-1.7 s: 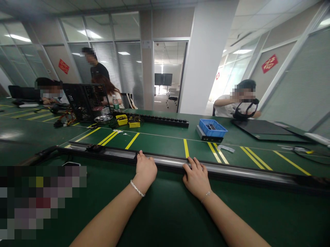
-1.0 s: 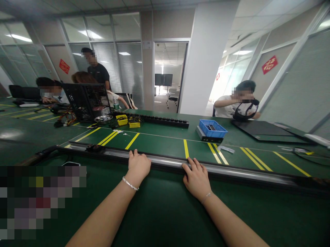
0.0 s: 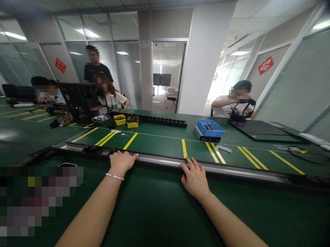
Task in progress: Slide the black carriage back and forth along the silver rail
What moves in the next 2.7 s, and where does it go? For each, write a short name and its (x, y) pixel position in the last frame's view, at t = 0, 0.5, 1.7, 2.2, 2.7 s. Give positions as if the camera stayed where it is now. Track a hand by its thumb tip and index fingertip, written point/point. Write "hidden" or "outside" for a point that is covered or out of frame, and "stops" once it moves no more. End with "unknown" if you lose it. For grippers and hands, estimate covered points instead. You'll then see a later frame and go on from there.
black plastic carriage: (118, 154) (112, 153) (102, 151) (99, 150) (94, 149)
left hand: (137, 153)/(125, 155) (130, 151)/(121, 153) (114, 146)/(106, 149) (112, 146)/(103, 149) (176, 167)/(175, 155)

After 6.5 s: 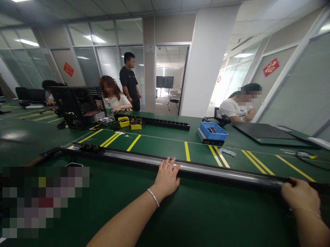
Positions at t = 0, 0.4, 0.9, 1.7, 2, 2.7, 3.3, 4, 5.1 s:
black plastic carriage: (291, 185) (286, 186) (273, 182) (263, 179) (257, 177) (245, 175) (231, 173) (226, 172) (208, 170)
right hand: (289, 181)/(292, 180) (281, 178)/(283, 179) (270, 176)/(272, 175) (258, 173)/(259, 173) (253, 171)/(254, 173) (241, 170)/(243, 173) (228, 170)/(229, 169) (223, 170)/(224, 167) (206, 170)/(209, 165)

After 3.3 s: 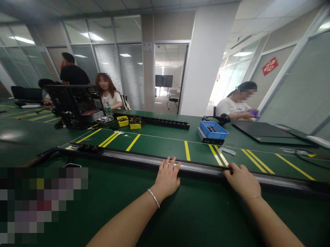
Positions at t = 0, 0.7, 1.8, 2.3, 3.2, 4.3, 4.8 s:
black plastic carriage: (230, 172) (225, 171) (208, 169) (197, 167) (195, 168) (192, 167) (186, 168)
right hand: (228, 169)/(228, 168) (223, 168)/(224, 166) (206, 169)/(209, 164) (203, 174)/(200, 167) (199, 174)/(197, 167) (196, 174)/(193, 166) (188, 174)/(187, 167)

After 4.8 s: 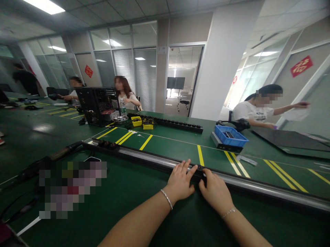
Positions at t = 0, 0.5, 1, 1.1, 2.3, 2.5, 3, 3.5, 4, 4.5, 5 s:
black plastic carriage: (200, 173) (196, 171) (191, 169) (191, 169) (157, 159) (152, 158) (144, 155) (135, 153) (130, 151) (127, 150) (124, 151)
left hand: (194, 187)/(197, 166) (193, 186)/(199, 168) (191, 182)/(196, 166) (191, 182)/(196, 167) (174, 177)/(167, 162) (169, 177)/(160, 162) (161, 175)/(152, 161) (155, 158)/(146, 160) (149, 155)/(139, 155) (143, 153)/(133, 153) (139, 148)/(131, 149)
right hand: (203, 180)/(201, 172) (203, 182)/(197, 171) (201, 183)/(195, 170) (202, 181)/(197, 170) (202, 180)/(201, 175) stops

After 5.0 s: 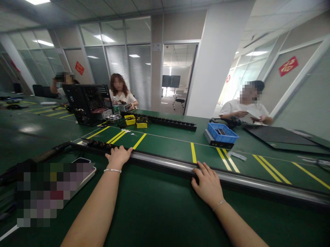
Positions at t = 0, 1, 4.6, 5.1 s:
black plastic carriage: (116, 150) (110, 148) (104, 146) (104, 146)
left hand: (131, 147)/(123, 148) (121, 143)/(114, 144) (189, 169)/(187, 160) (190, 170)/(187, 161)

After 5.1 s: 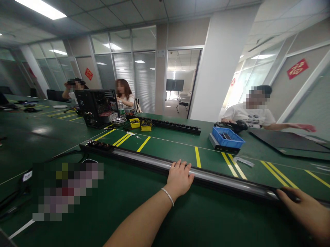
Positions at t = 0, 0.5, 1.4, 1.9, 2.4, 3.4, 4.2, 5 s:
black plastic carriage: (286, 195) (272, 191) (247, 184) (240, 184) (233, 183) (220, 180) (213, 177) (208, 176)

